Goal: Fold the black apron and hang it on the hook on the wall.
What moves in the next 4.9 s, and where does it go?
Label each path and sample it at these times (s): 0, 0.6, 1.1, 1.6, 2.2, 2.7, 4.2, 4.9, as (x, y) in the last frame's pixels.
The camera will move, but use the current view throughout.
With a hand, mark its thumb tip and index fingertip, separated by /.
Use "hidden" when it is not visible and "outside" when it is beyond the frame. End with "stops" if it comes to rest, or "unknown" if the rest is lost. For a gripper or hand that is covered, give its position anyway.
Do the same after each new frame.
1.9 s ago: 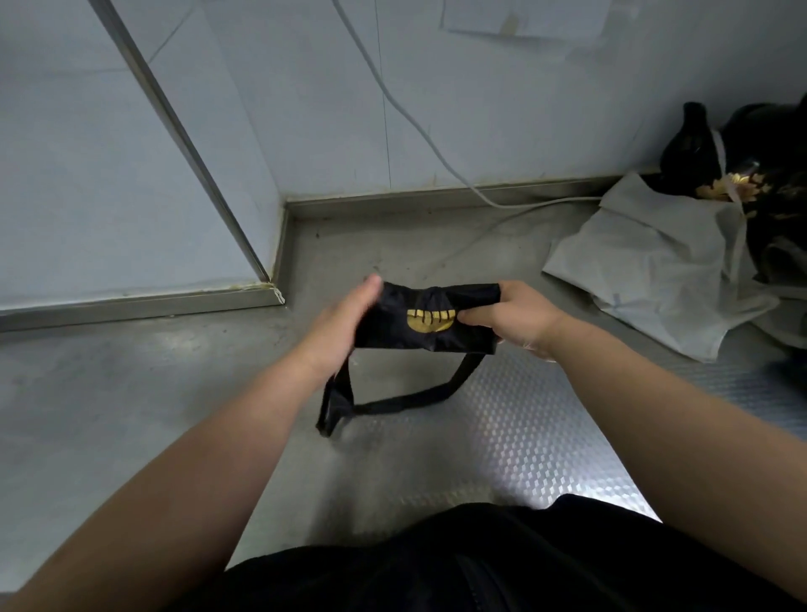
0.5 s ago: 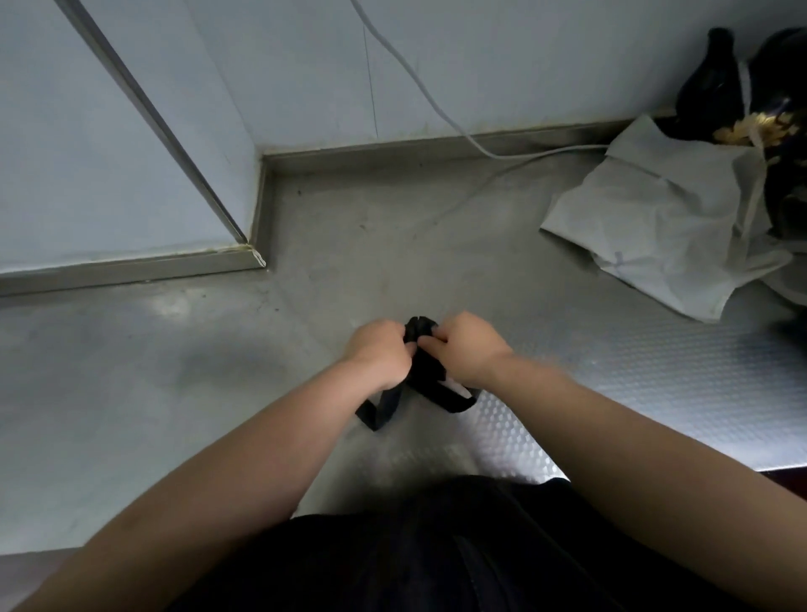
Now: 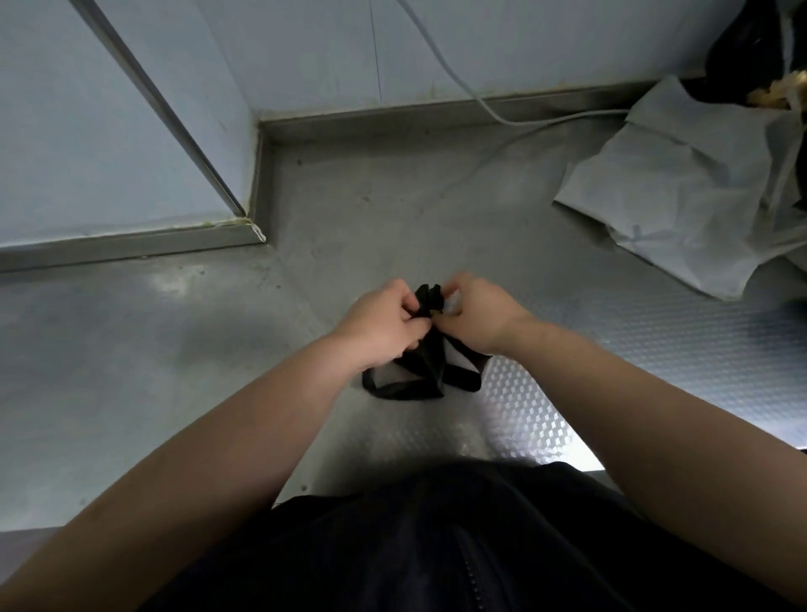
black apron with gold print: (427, 338) (417, 329) (411, 324) (404, 327) (405, 326) (406, 322) (405, 315) (400, 314)
left hand: (427, 318)/(420, 312) (411, 307)/(420, 305) (397, 299)/(404, 289) (398, 296)/(405, 289) (399, 290)/(404, 286) (393, 290)/(399, 284) (388, 283)/(393, 281) (385, 279)/(388, 282)
right hand: (435, 313)/(440, 302) (415, 294)/(424, 311) (408, 294)/(404, 309) (399, 284)/(419, 311) (402, 297)/(405, 307) (425, 289)/(406, 281) (414, 285)/(454, 313) (399, 277)/(407, 292)

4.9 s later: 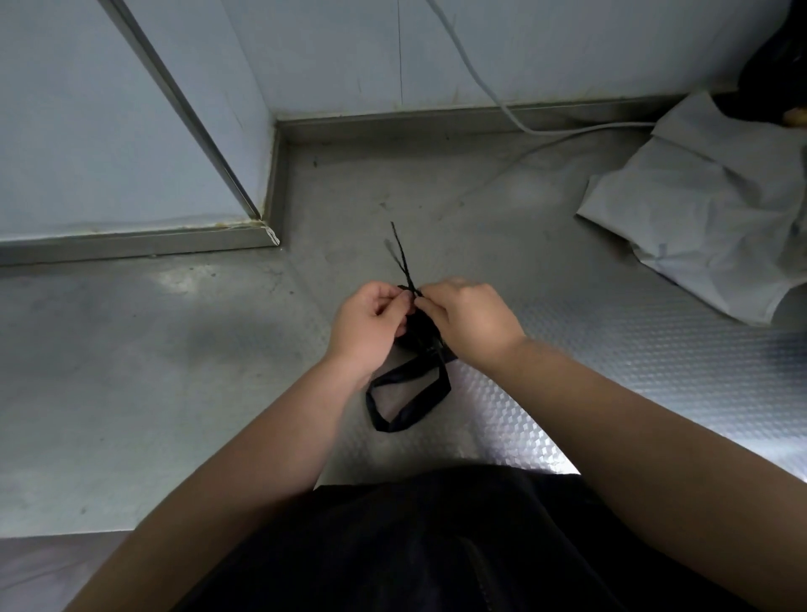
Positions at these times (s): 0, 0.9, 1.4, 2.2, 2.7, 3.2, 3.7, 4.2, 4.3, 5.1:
black apron with gold print: (419, 328) (427, 331) (431, 335) (397, 313) (330, 243) outside outside hidden hidden hidden
left hand: (404, 291)/(408, 295) (417, 311)/(418, 309) (429, 315)/(422, 317) (419, 309)/(378, 278) (329, 239)/(278, 221) outside unknown
right hand: (419, 291)/(427, 306) (429, 301)/(415, 306) (426, 312)/(421, 319) (445, 367)/(457, 275) (432, 280)/(462, 282) outside unknown

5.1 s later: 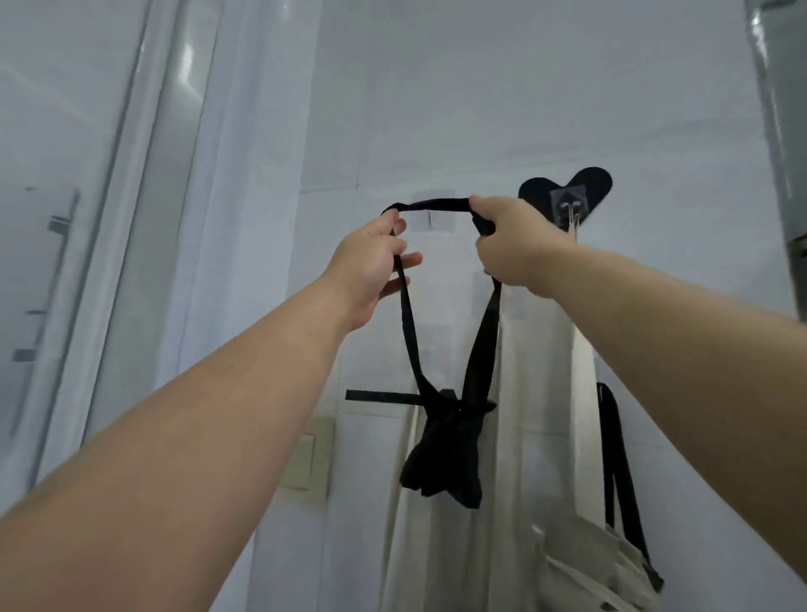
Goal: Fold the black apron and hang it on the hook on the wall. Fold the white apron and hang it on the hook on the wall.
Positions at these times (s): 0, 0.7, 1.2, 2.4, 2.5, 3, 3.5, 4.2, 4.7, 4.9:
black apron with gold print: (446, 450) (445, 480) (428, 495) hidden hidden hidden hidden hidden hidden hidden
left hand: (397, 245)/(400, 211) (401, 294)/(418, 286) (431, 392)/(446, 376) unknown
right hand: (488, 232)/(460, 214) (445, 277)/(431, 256) (548, 392)/(535, 379) unknown

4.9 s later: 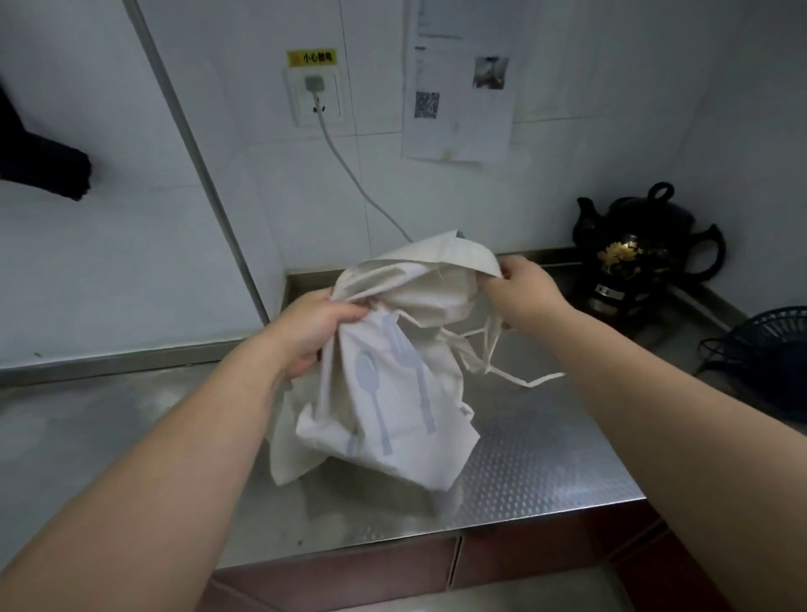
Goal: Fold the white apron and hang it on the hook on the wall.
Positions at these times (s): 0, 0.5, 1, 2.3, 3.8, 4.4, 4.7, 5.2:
white apron with utensil print: (388, 360) (370, 419) (352, 446) outside (429, 382) (408, 399) (416, 402) (417, 391)
left hand: (372, 317)/(382, 298) (344, 283)/(362, 279) (306, 324)/(337, 319) outside (344, 260)/(350, 254) (340, 378)/(338, 371) (366, 400)/(340, 398) (368, 367)/(365, 374)
right hand: (477, 267)/(480, 280) (410, 266)/(430, 265) (355, 353)/(357, 319) outside (472, 240)/(468, 236) (408, 340)/(413, 330) (460, 372)/(477, 355) (468, 350)/(469, 350)

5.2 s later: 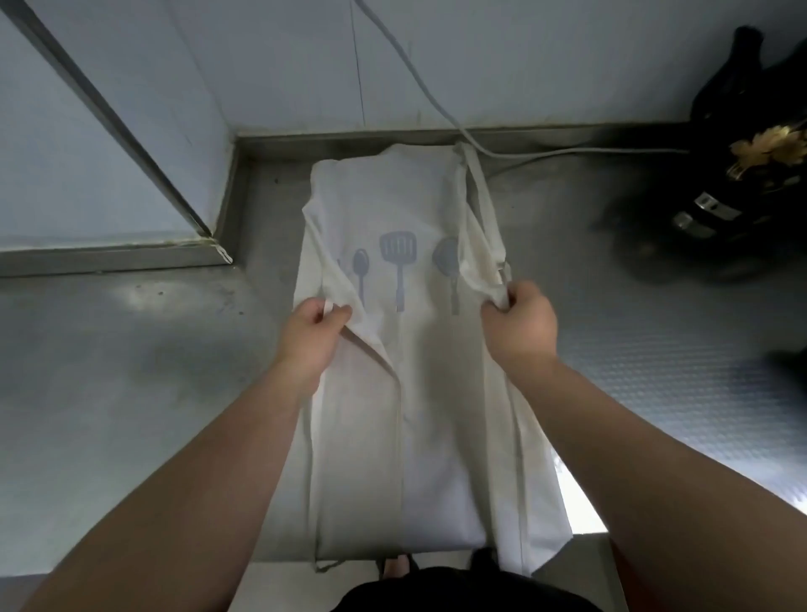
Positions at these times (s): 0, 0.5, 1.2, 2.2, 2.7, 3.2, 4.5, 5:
white apron with utensil print: (414, 360) (388, 347) (375, 317) (381, 315) (401, 327) (412, 330) (403, 338) (404, 336)
left hand: (347, 306)/(341, 319) (311, 286)/(329, 270) (321, 215)/(319, 202) (355, 259)/(360, 255) (424, 283)/(417, 269) (430, 286)/(444, 275) (413, 322)/(396, 303) (421, 292)/(408, 275)
right hand: (498, 300)/(499, 302) (429, 291)/(431, 294) (361, 266)/(373, 265) (430, 245)/(431, 228) (452, 259)/(465, 249) (504, 226)/(502, 223) (458, 281)/(475, 282) (472, 270)/(486, 267)

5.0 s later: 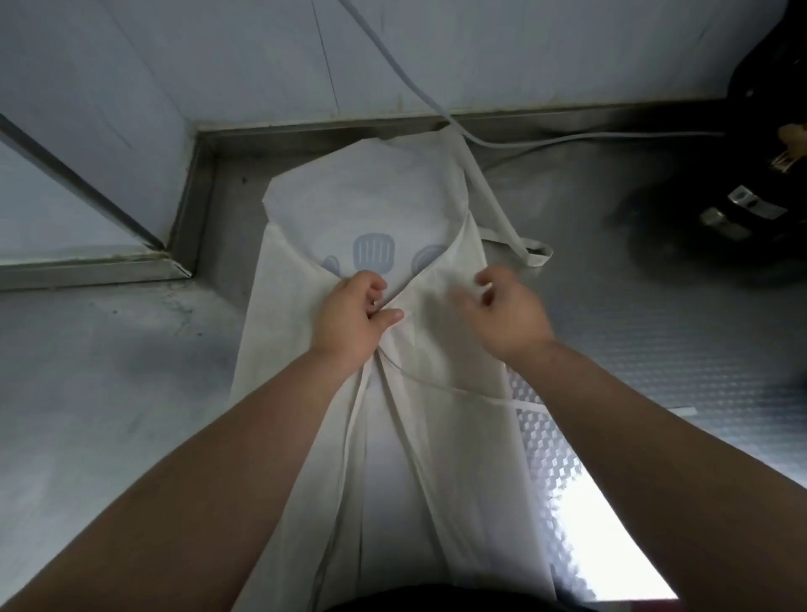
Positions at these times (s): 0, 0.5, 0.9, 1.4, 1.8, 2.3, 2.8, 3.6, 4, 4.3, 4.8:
white apron with utensil print: (381, 360) (379, 362) (387, 355) (388, 357) (377, 365) (369, 405) (372, 376) (363, 363) (361, 376) (361, 369) (383, 363)
left hand: (399, 311)/(384, 290) (355, 378)/(347, 318) (357, 364)/(347, 306) (342, 370)/(335, 338) (317, 474)/(324, 433) (387, 604)/(371, 601) (397, 572)/(388, 586) (504, 556)/(540, 537) (501, 558)/(507, 569) (481, 547)/(517, 515) (308, 491)/(314, 456)
right hand: (454, 287)/(473, 281) (397, 343)/(421, 314) (390, 367)/(412, 365) (387, 358)/(391, 363) (410, 484)/(426, 487) outside (514, 595)/(520, 538) outside/(480, 604) outside outside (452, 525)/(459, 519)

